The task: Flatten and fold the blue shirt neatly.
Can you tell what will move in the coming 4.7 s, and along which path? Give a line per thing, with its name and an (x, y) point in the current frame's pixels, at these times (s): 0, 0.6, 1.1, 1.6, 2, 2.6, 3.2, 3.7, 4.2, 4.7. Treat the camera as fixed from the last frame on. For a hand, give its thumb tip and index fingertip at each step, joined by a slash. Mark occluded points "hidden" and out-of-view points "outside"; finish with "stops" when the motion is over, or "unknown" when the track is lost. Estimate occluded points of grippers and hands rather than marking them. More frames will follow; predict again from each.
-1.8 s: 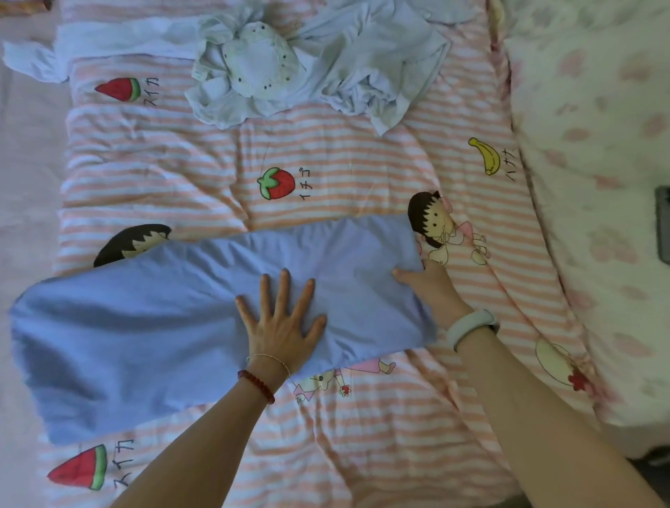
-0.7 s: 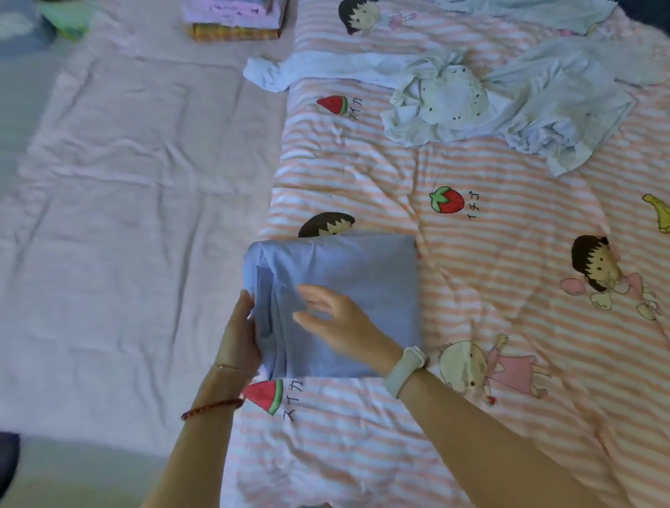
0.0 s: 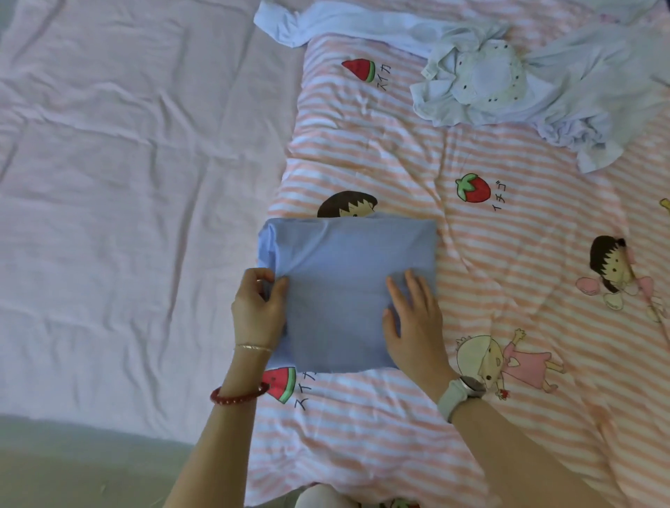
blue shirt: (349, 293) (345, 285) (343, 287) (345, 289) (359, 303) (382, 371) (368, 401) outside outside outside
left hand: (283, 279)/(275, 282) (260, 234)/(250, 223) (316, 281)/(310, 258) (293, 263)/(277, 278) (298, 274)/(284, 282) (318, 353)/(298, 358) (278, 392)/(265, 381) outside outside outside
right hand: (385, 306)/(386, 284) (365, 320)/(364, 290) (390, 349)/(386, 321) (413, 284)/(414, 283) (429, 288)/(427, 277) (450, 351)/(442, 333) (438, 357)/(436, 340) (158, 464)/(144, 461) outside outside

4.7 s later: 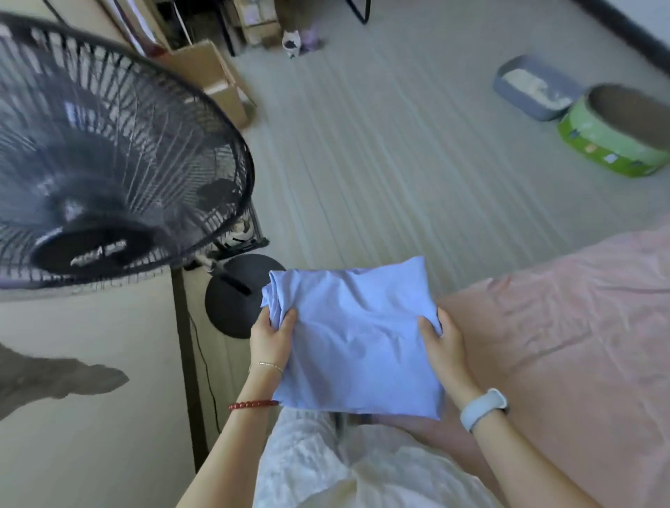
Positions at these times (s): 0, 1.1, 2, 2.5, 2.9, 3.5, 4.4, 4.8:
blue shirt: (356, 339) (520, 117) outside outside outside outside outside outside
left hand: (292, 309)/(294, 308) (491, 83)/(486, 89) outside outside outside outside outside outside
right hand: (419, 320)/(422, 330) (572, 112)/(566, 116) outside outside outside outside outside outside

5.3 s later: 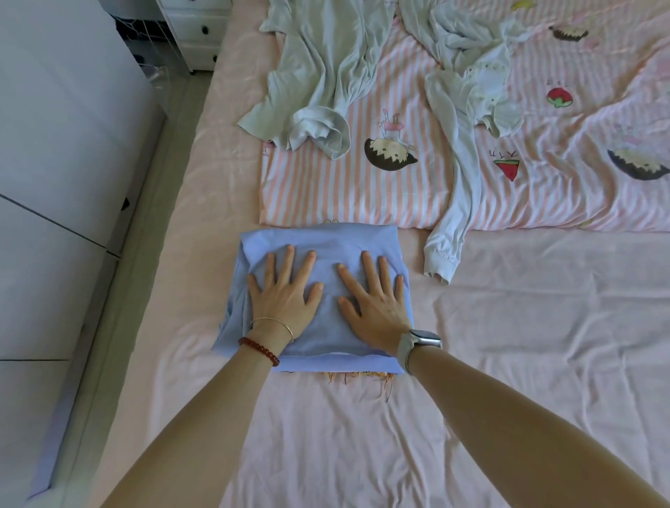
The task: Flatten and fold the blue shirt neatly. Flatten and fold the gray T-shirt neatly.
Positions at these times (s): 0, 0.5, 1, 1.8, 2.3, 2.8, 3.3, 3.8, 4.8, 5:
left hand: (322, 282)/(311, 250) (473, 397)/(441, 369) outside outside outside outside outside outside outside outside
right hand: (341, 298)/(340, 259) (618, 436)/(582, 390) outside outside outside outside outside outside outside outside

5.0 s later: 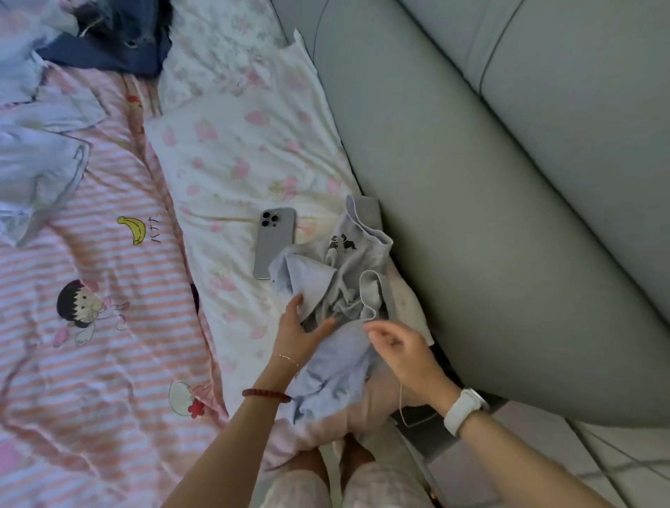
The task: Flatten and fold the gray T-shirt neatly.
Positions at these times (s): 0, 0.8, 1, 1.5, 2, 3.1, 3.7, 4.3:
gray T-shirt with dog print: (335, 304) (100, 438) outside outside (57, 412) outside outside (100, 385)
left hand: (336, 314)/(307, 296) outside outside outside outside unknown
right hand: (367, 336)/(360, 324) (154, 346)/(149, 338) outside (18, 410)/(34, 394) (45, 307)/(55, 289) unknown

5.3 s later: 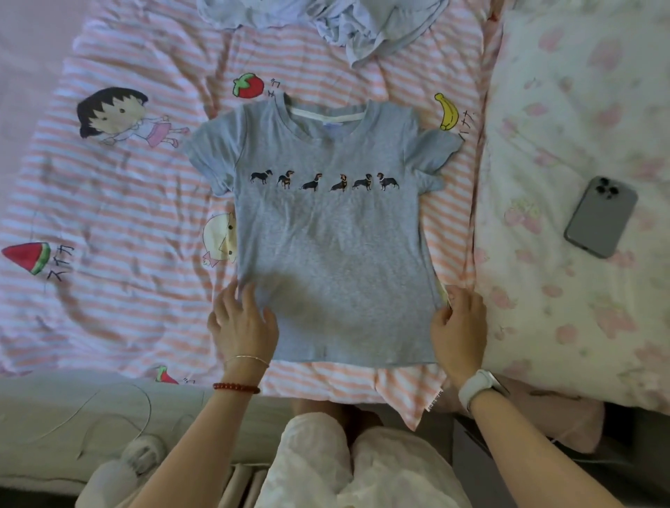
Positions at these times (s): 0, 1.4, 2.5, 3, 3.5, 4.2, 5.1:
gray T-shirt with dog print: (330, 236) (344, 233) (320, 245) (313, 224) (327, 229) (332, 209) (338, 272)
left hand: (266, 316)/(254, 293) (443, 119)/(444, 118) (233, 168)/(201, 172) (210, 138)/(205, 142) (284, 149)/(274, 128) (294, 109)/(289, 108) (263, 274)/(263, 270)
right hand: (446, 308)/(446, 289) (452, 189)/(450, 184) (328, 179)/(339, 161) (311, 181)/(309, 166) (365, 152)/(364, 139) (371, 120)/(372, 122) (416, 271)/(418, 265)

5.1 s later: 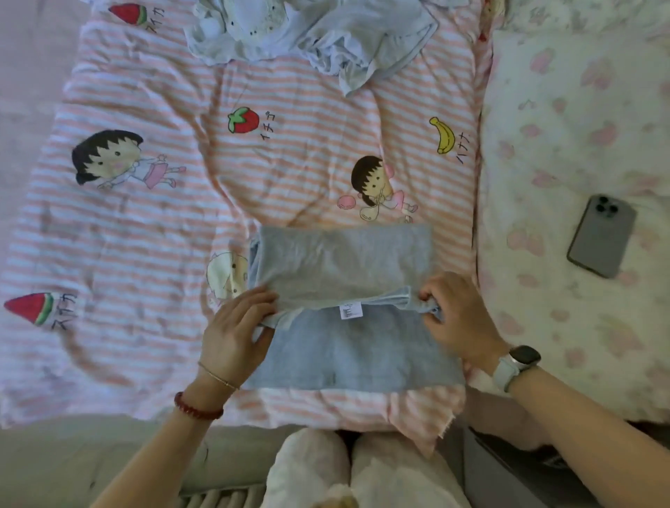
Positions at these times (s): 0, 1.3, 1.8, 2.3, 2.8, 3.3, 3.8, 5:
gray T-shirt with dog print: (345, 304) (350, 311) (349, 272) (338, 272) (289, 270) (291, 277) (288, 276) (28, 491)
left hand: (272, 314)/(271, 308) (269, 250)/(259, 258) (322, 239)/(310, 212) (369, 327)/(351, 278) (232, 276)/(266, 282) (258, 309)/(253, 315) (241, 304)/(237, 307) outside
right hand: (424, 301)/(426, 296) (422, 242)/(424, 241) (421, 230)/(433, 230) (413, 265)/(413, 246) (277, 262)/(272, 239) (301, 242)/(299, 234) (292, 216)/(288, 218) (63, 429)/(70, 449)

